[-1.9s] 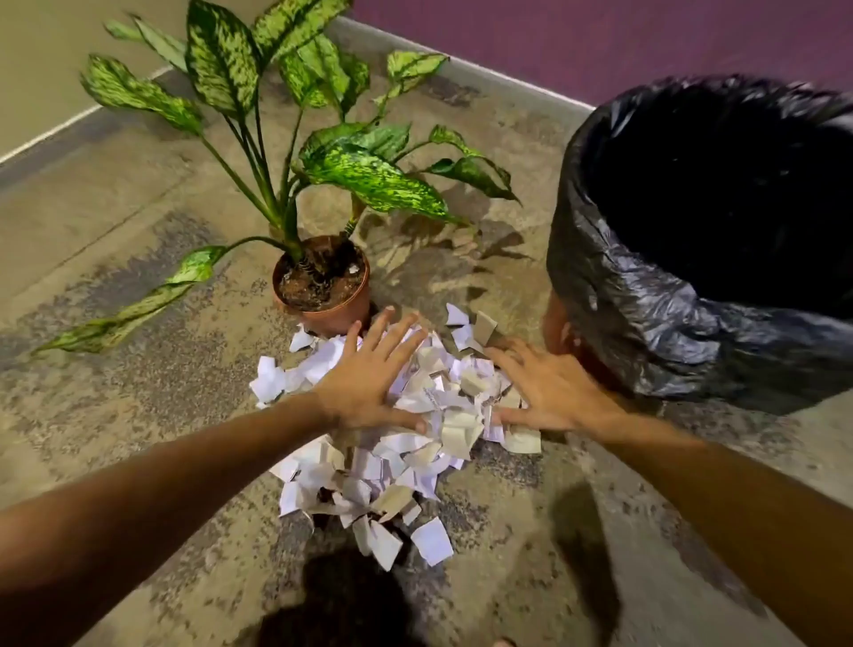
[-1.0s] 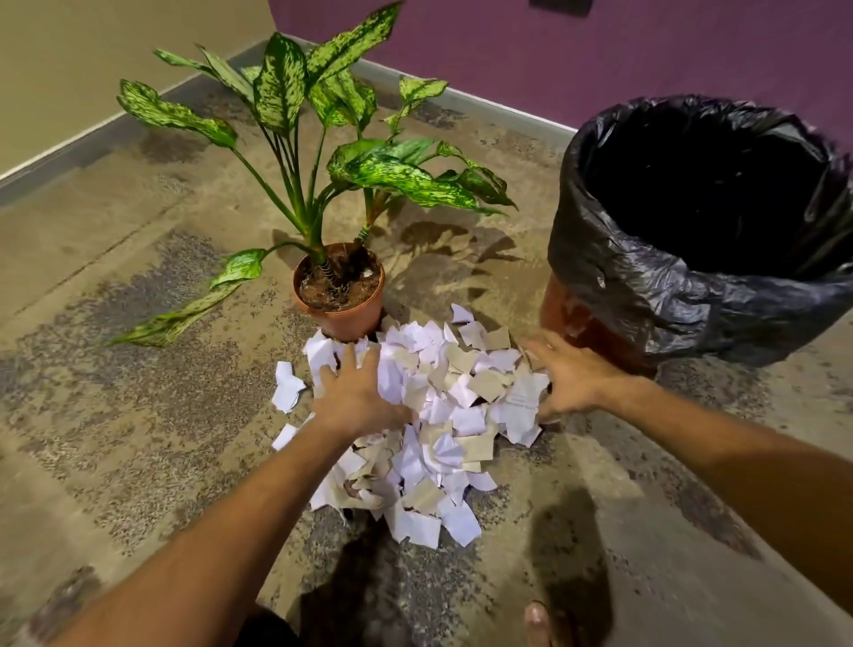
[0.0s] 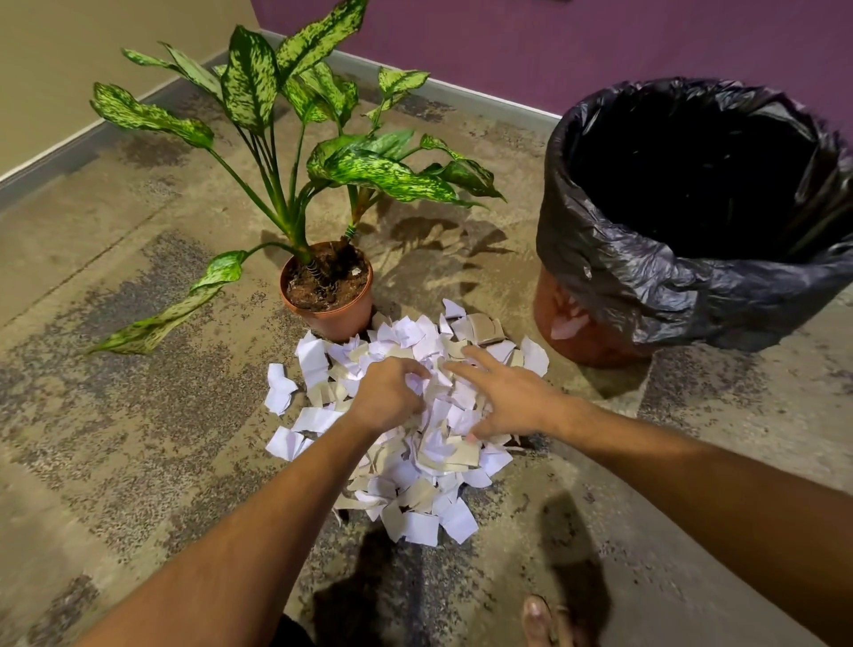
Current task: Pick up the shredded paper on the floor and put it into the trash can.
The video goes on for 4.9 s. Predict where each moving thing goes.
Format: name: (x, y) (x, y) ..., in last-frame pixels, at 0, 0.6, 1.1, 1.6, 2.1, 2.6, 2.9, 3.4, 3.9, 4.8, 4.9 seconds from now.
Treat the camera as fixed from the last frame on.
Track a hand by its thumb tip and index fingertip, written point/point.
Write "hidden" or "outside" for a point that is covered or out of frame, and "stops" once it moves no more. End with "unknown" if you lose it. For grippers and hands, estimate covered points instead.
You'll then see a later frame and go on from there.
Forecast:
pile of torn paper scraps: (416, 424) (417, 427) (424, 432) (424, 432) (424, 432) (424, 432) (424, 432) (424, 432) (424, 432) (418, 407) (419, 406)
handful of white paper scraps: (435, 390) (440, 388) (449, 354) (461, 302) (636, 102) (701, 169) (712, 220) hidden hidden hidden hidden
left hand: (420, 408)/(426, 379) (411, 421)/(412, 390) (408, 369)/(406, 342) (442, 295)/(436, 280) (604, 122)/(612, 109) (667, 162)/(677, 123) (651, 167)/(696, 114) (569, 258)/(601, 232) (429, 404)/(411, 378) (388, 488)/(373, 420) (388, 466)/(381, 419)
right hand: (472, 435)/(443, 365) (481, 394)/(473, 381) (494, 356)/(485, 340) (493, 301)/(485, 299) (669, 90)/(652, 83) (749, 169)/(720, 168) (763, 174)/(721, 166) (702, 141)/(675, 137) (442, 348)/(436, 341) (453, 488)/(403, 441) (463, 463)/(412, 432)

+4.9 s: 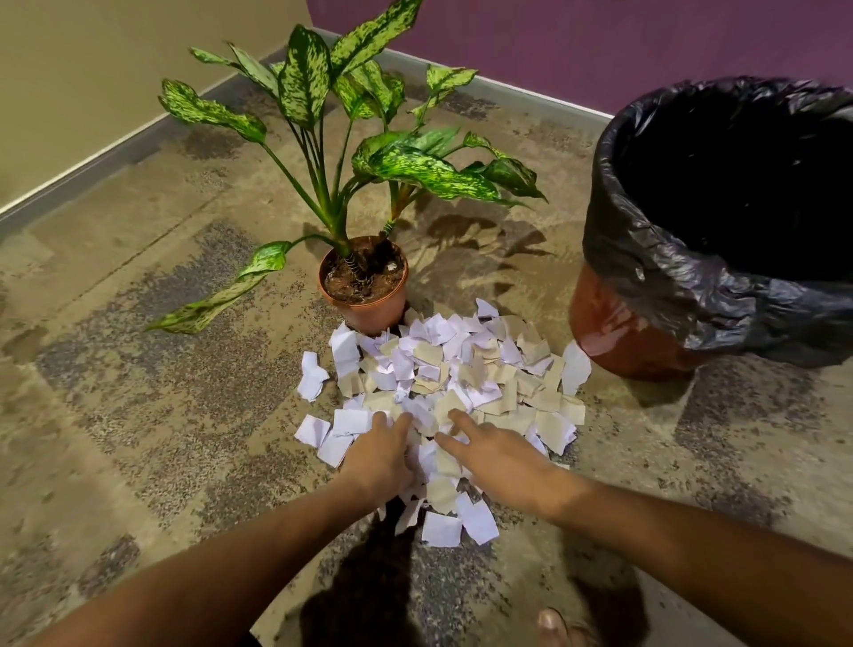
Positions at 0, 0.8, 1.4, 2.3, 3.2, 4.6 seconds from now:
pile of torn paper scraps: (446, 404) (456, 413) (504, 437) (504, 437) (504, 437) (451, 406)
handful of white and beige paper scraps: (426, 447) (464, 389) (498, 360) (731, 138) hidden hidden
left hand: (413, 461)/(408, 413) (446, 412)/(453, 367) (481, 371)/(484, 368) (722, 132)/(727, 104) (695, 216)/(719, 148) (380, 524)/(363, 415)
right hand: (487, 465)/(437, 429) (507, 406)/(474, 370) (522, 372)/(512, 322) (722, 168)/(762, 107) (816, 143)/(817, 78) (463, 572)/(408, 557)

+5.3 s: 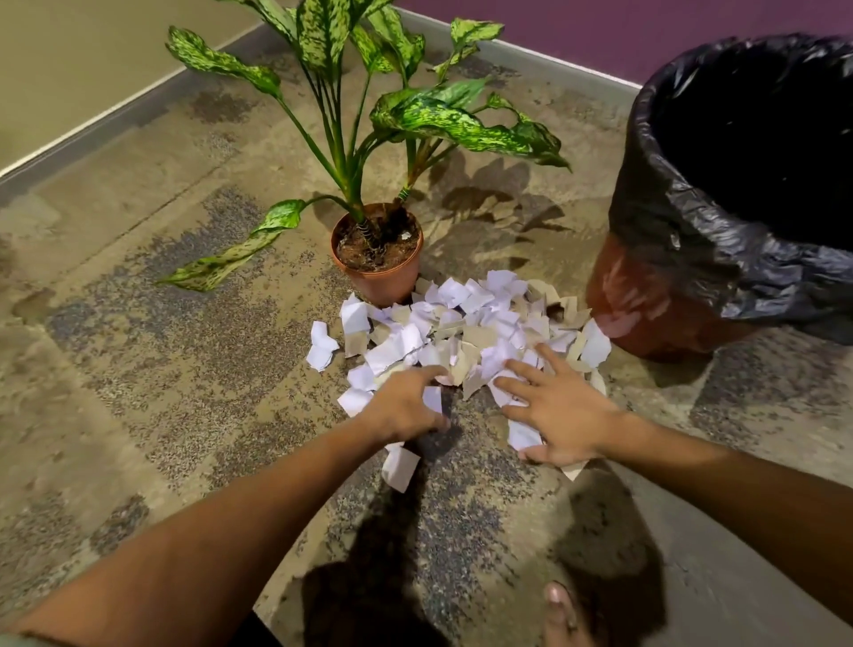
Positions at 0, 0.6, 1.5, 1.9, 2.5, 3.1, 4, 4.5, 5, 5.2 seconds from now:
pile of torn paper scraps: (469, 350) (477, 356) (485, 367) (541, 367) (541, 367) (541, 367) (541, 367) (541, 367) (456, 348) (463, 342)
handful of white and beige paper scraps: hidden hidden (534, 335) (572, 250) (794, 104) hidden hidden hidden hidden hidden
handful of white and beige paper scraps: hidden hidden (450, 340) (481, 290) (639, 164) (817, 127) hidden hidden hidden hidden
small bunch of white paper scraps: hidden hidden hidden hidden hidden hidden (330, 346) (319, 334) (313, 339) (313, 337)
left hand: (446, 414)/(439, 357) (456, 382)/(434, 314) (431, 348)/(447, 328) (461, 294)/(476, 274) (603, 167)/(617, 131) (809, 66)/outside (442, 369)/(450, 358) (349, 387)/(330, 336) (352, 407)/(326, 334) (355, 408)/(329, 333)
right hand: (523, 452)/(513, 408) (523, 380)/(515, 307) (550, 346)/(533, 339) (578, 273)/(564, 250) (797, 112)/(798, 79) outside (510, 358)/(494, 342) (457, 458)/(420, 408) (405, 442)/(360, 377) (391, 413)/(347, 346)

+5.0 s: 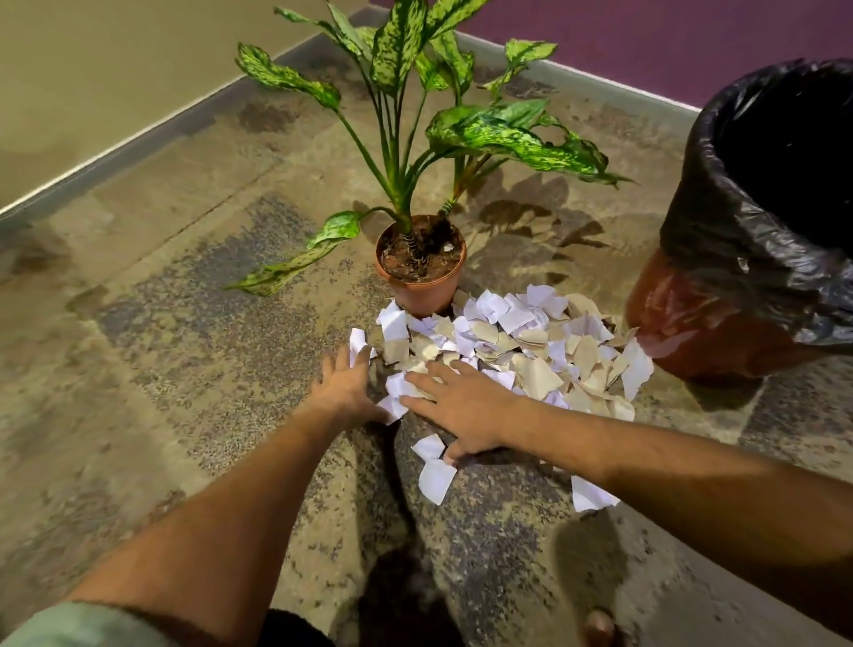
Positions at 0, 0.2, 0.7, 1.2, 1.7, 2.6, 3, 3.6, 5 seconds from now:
pile of torn paper scraps: (504, 363) (509, 356) (502, 355) (507, 354) (524, 364) (541, 373) stops
handful of white and beige paper scraps: hidden hidden hidden hidden (418, 388) (454, 371) (510, 315) outside hidden
small bunch of white paper scraps: (357, 347) (357, 345) (352, 348) (349, 345) (359, 346) (425, 394) (480, 333) (810, 124) hidden
left hand: (389, 415)/(365, 341) (391, 417)/(367, 341) (372, 413)/(348, 334) (381, 426)/(355, 341) (395, 422)/(374, 336) (438, 403)/(432, 392) (486, 344)/(489, 332) (784, 135)/(782, 131) (553, 374)/(577, 366)
right hand: (443, 454)/(400, 386) (428, 424)/(387, 355) (397, 392)/(356, 321) (404, 403)/(372, 337) (442, 421)/(395, 361) (477, 374)/(461, 373) (546, 314)/(530, 306) outside (620, 244)/(600, 235)

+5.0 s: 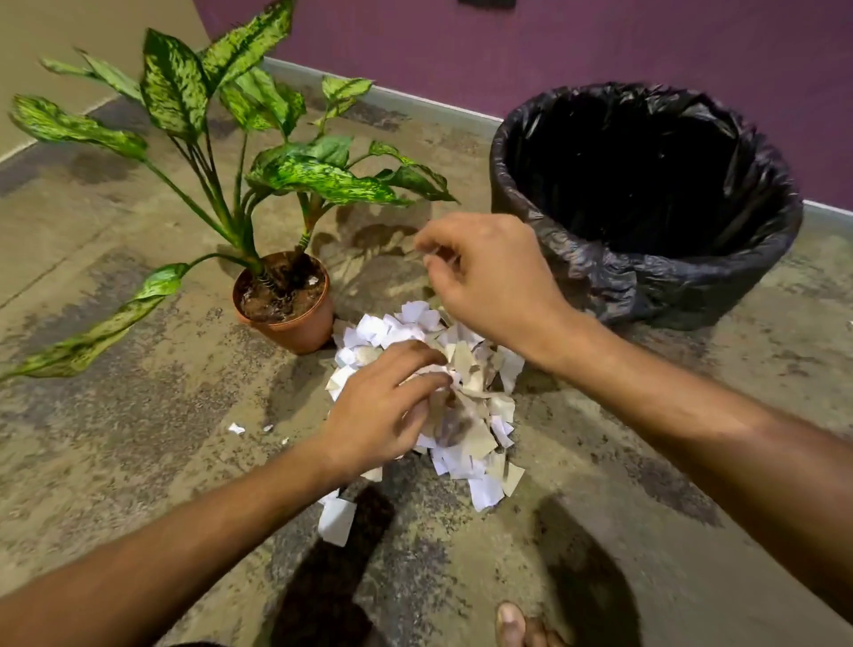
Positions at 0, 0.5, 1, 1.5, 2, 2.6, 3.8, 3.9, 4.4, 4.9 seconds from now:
few white paper scraps: (336, 518) (336, 518) (336, 518) (329, 515) (355, 533) (361, 517) (333, 499) (330, 498) (329, 521) (329, 563)
left hand: (409, 390)/(431, 377) (247, 447)/(231, 423) (266, 476)/(255, 428) (292, 509)/(297, 452) (299, 503)/(324, 493) (358, 525)/(332, 499) (314, 474)/(321, 480) (311, 474)/(318, 478) (318, 507)/(351, 484) (329, 546)/(350, 553)
right hand: (426, 262)/(410, 256) (332, 472)/(302, 426) (287, 500)/(253, 428) (319, 533)/(296, 458) (379, 496)/(364, 500) (388, 488)/(348, 473) (378, 476)/(353, 482) (377, 469)/(357, 476) (394, 464)/(372, 469) (394, 444)/(366, 446)

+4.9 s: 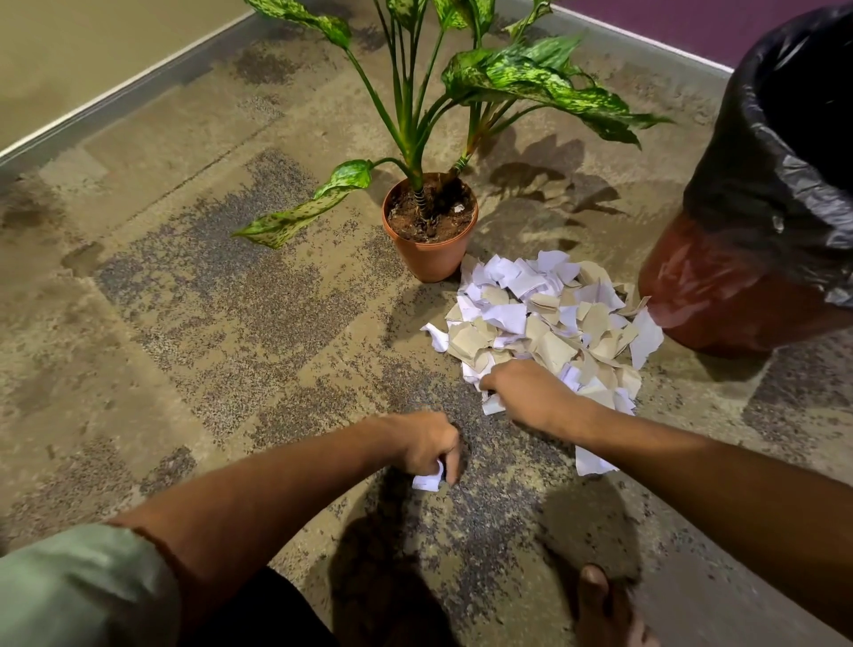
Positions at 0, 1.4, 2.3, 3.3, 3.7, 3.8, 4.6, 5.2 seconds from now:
pile of torn paper scraps: (544, 337) (544, 337) (544, 337) (544, 337) (547, 340) (550, 340) (682, 362) (682, 362)
few white paper scraps: (429, 476) (416, 438) outside hidden hidden hidden hidden hidden
handful of white and beige paper scraps: hidden hidden hidden (584, 411) (588, 403) (592, 400) (633, 368) outside
few beige and white paper scraps: hidden hidden hidden hidden hidden hidden (564, 387) (768, 209)
left hand: (435, 462)/(450, 474) (415, 434)/(414, 435) (852, 99)/outside (437, 466)/(434, 454) (456, 443)/(445, 447) (479, 435)/(474, 438) (556, 381)/(561, 382) (706, 214)/(707, 221)
right hand: (509, 388)/(479, 383) (461, 398)/(453, 402) outside (584, 445)/(597, 373) (601, 424)/(585, 386) (608, 419)/(587, 390) (638, 360)/(619, 349) (659, 519)/(676, 486)

